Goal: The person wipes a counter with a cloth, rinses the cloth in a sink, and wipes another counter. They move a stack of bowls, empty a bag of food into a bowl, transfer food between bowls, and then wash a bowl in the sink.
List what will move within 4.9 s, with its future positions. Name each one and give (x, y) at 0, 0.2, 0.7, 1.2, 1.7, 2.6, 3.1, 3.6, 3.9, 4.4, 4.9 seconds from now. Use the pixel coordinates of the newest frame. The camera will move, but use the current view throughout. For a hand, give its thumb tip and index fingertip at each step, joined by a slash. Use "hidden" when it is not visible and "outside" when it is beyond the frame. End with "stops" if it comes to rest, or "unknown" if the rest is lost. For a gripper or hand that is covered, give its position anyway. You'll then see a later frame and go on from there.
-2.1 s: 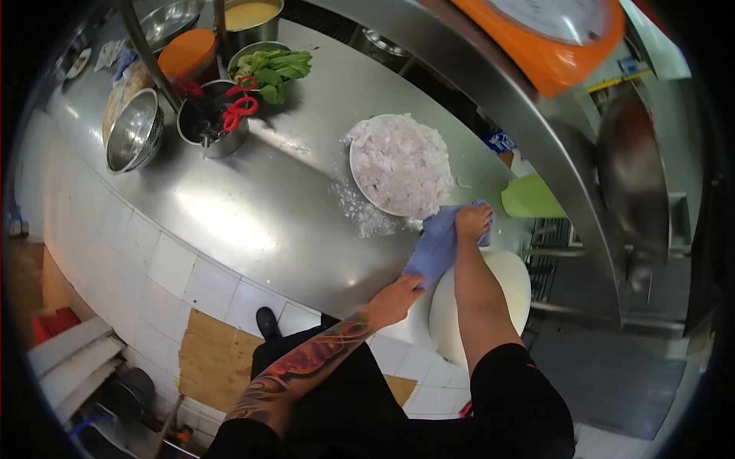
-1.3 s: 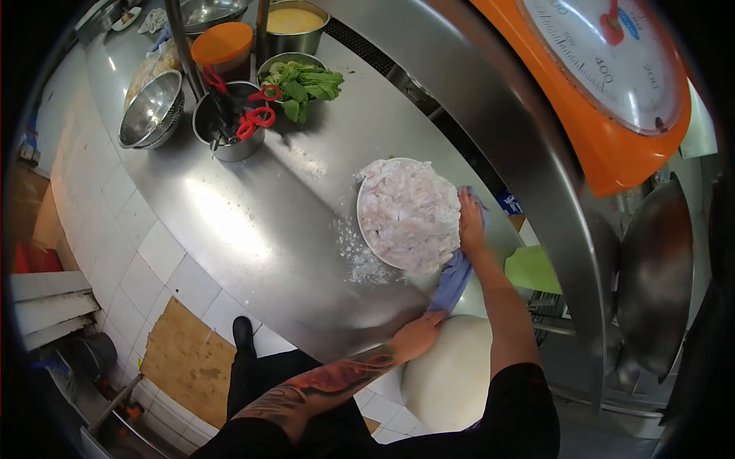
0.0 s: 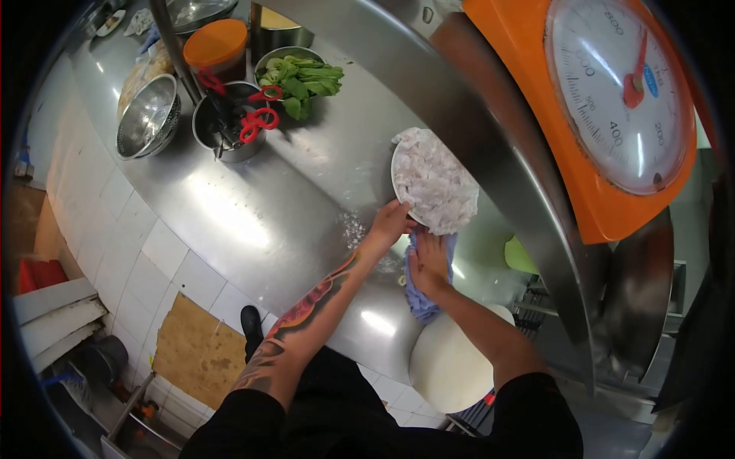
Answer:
blue cleaning cloth: (427, 281) (415, 275) (385, 268) (359, 287) (347, 231) (348, 194) (298, 253) (340, 147) (363, 118) (357, 125) (334, 191)
left hand: (407, 197)/(414, 204) (411, 199)/(418, 203) (420, 334)/(424, 311) (339, 349)/(350, 339) (354, 286)/(360, 277) (380, 258)/(384, 230) (303, 315)/(311, 309) (341, 191)/(351, 181) (375, 160)/(380, 148) (379, 167)/(383, 157) (361, 253)/(366, 238)
right hand: (413, 249)/(421, 226) (394, 257)/(404, 228) (362, 247)/(371, 213) (363, 244)/(390, 223) (370, 172)/(393, 156) (330, 142)/(328, 115) (296, 195)/(313, 170) (357, 91)/(371, 78) (369, 69)/(365, 52) (335, 73)/(329, 65) (319, 133)/(296, 118)

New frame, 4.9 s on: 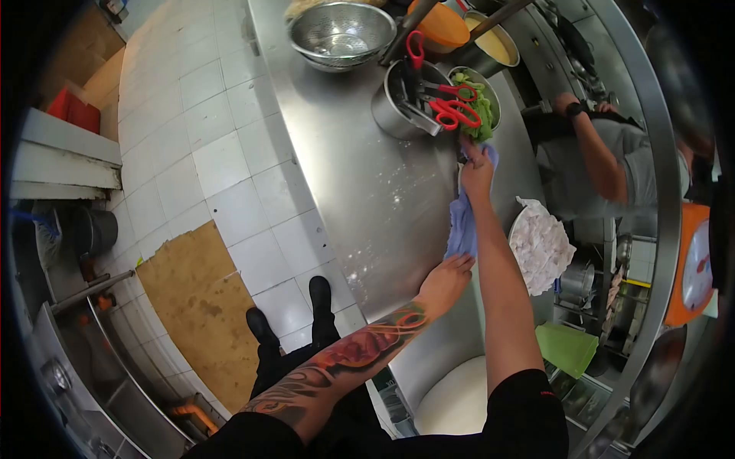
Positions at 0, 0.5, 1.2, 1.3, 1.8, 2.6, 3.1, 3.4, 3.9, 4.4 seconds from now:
blue cleaning cloth: (464, 216) (420, 234) (168, 340) (168, 371) outside hidden (116, 448) (119, 456) (108, 442) (118, 456)
left hand: (458, 280)/(467, 269) (422, 310)/(433, 300) (165, 344)/(164, 337) (159, 367)/(156, 360) outside unknown
right hand: (473, 159)/(463, 135) (419, 184)/(402, 152) (150, 311)/(133, 289) (161, 333)/(147, 317) (140, 388)/(137, 384) (112, 456)/(113, 454) (110, 444)/(108, 443) outside/(116, 457) (108, 452)/(105, 449) (113, 456)/(113, 453)

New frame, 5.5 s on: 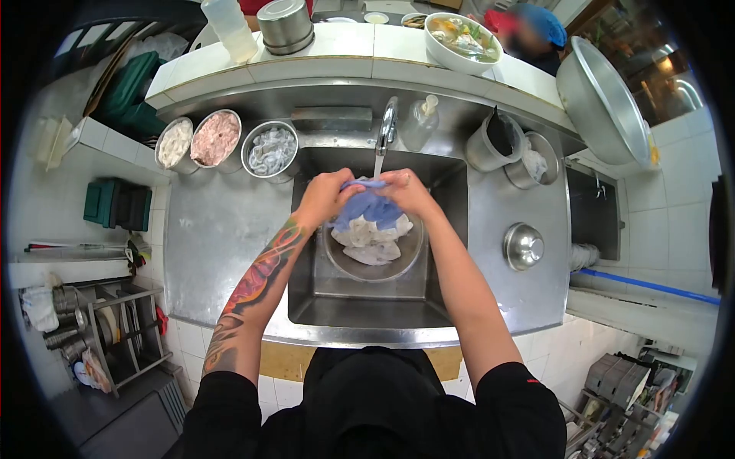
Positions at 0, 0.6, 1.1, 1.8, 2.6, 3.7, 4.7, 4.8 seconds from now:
blue cleaning cloth: (367, 207) (382, 181) (389, 199) (391, 200) (386, 206) (364, 187) (373, 194) (378, 192)
left hand: (360, 185)/(354, 183) (392, 201)/(383, 181) (366, 218)/(369, 210) (380, 208)/(381, 195) (387, 211)/(393, 183) (337, 179)/(336, 170) (355, 161)/(369, 170) (393, 176)/(385, 177)
right hand: (373, 192)/(363, 181) (375, 170)/(372, 182) (416, 163)/(404, 175) (400, 171)/(393, 173) (391, 177)/(388, 187) (376, 189)/(380, 163) (389, 189)/(384, 185) (388, 185)/(377, 185)

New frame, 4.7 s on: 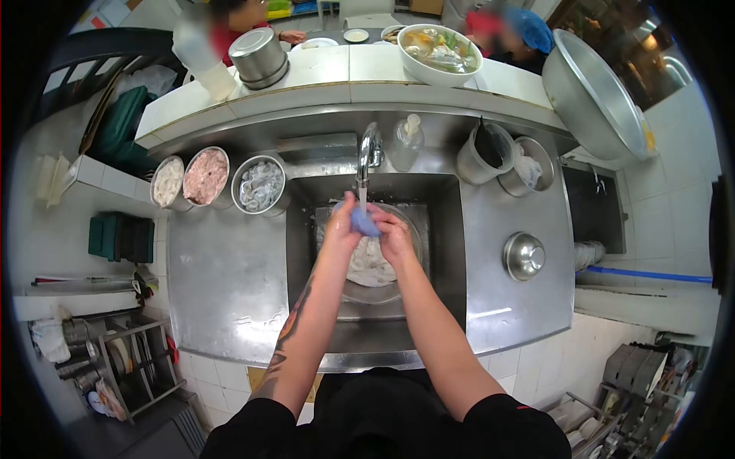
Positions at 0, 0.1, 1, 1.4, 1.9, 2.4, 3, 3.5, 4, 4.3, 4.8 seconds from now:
blue cleaning cloth: (364, 221) (368, 219) hidden hidden (477, 362) outside outside outside outside outside outside
left hand: (343, 190)/(358, 197) (380, 202)/(374, 204) (396, 252)/(406, 257) (399, 312)/(398, 316) (464, 319)/(465, 315) (526, 356)/(535, 348) (564, 419)/(563, 415) (561, 396)/(559, 392) (574, 394)/(572, 390) (604, 379)/(602, 377) (596, 382)/(594, 379)
right hand: (379, 215)/(374, 211) (378, 210)/(368, 211) (354, 281)/(360, 287) (333, 321)/(347, 326) (438, 379)/(443, 372) outside outside outside outside outside outside

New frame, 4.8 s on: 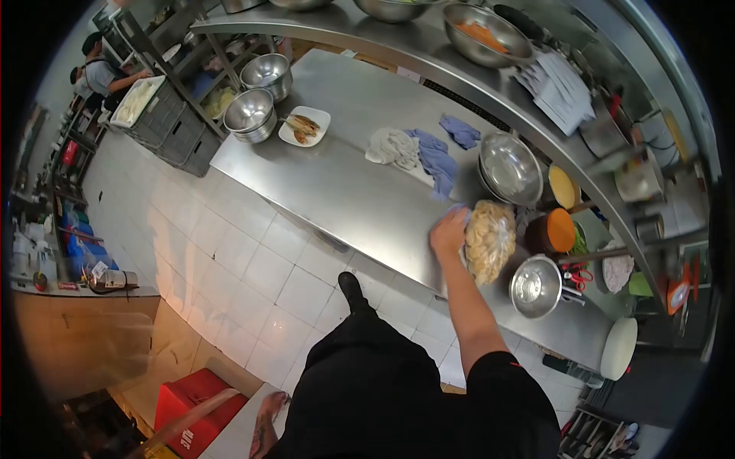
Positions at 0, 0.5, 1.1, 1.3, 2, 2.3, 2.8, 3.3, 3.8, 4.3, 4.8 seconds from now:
blue cleaning cloth: (458, 215) (358, 163) (378, 94) (349, 70) (342, 134) (310, 85) (349, 110) (283, 157) (304, 157) (358, 154) (218, 158)
small white dish of fried fish: (304, 126) (304, 126) (304, 126) (304, 126) (304, 134) (297, 160) (283, 180) (322, 109) stops
left hand: (283, 391)/(284, 391) (267, 364)/(271, 366) (213, 312)/(216, 313) (236, 291)/(239, 289) (285, 143)/(286, 145) (277, 169)/(281, 171) (263, 192)/(268, 191) (303, 116)/(306, 116) (304, 121)/(304, 125) (211, 241)/(217, 240) (190, 258)/(195, 256)
right hand: (446, 217)/(456, 205) (355, 178)/(355, 159) (382, 102)/(380, 88) (354, 75)/(345, 67) (356, 149)/(340, 140) (321, 92)/(311, 85) (359, 120)/(349, 111) (280, 175)/(276, 167) (314, 175)/(307, 159) (354, 162)/(369, 151) (213, 169)/(209, 160)

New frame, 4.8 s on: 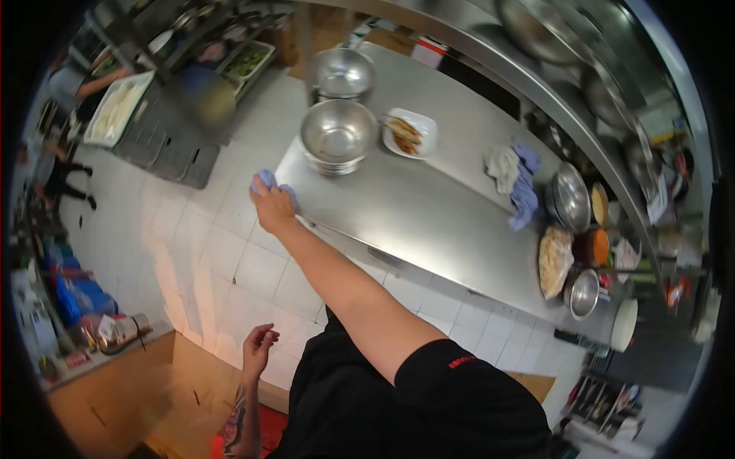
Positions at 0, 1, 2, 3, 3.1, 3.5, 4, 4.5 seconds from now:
blue cleaning cloth: (271, 187) (505, 392) (488, 255) (499, 234) stops
plastic bag of yellowish food: (555, 260) (555, 260) (545, 265) (548, 264) (548, 265) (543, 267) (556, 279) (557, 277)
left hand: (269, 329)/(271, 322) (311, 343)/(306, 344) (469, 279)/(479, 271) (540, 269)/(554, 235) (542, 270)/(552, 236) (537, 265)/(547, 242) (562, 259)/(557, 261) (557, 269)/(561, 256)
right hand: (266, 203)/(256, 190) (507, 382)/(510, 383) (556, 249)/(559, 246) (444, 398)/(438, 400) (451, 400)/(446, 401) (510, 372)/(506, 370) (543, 330)/(545, 322) (536, 350)/(536, 344)

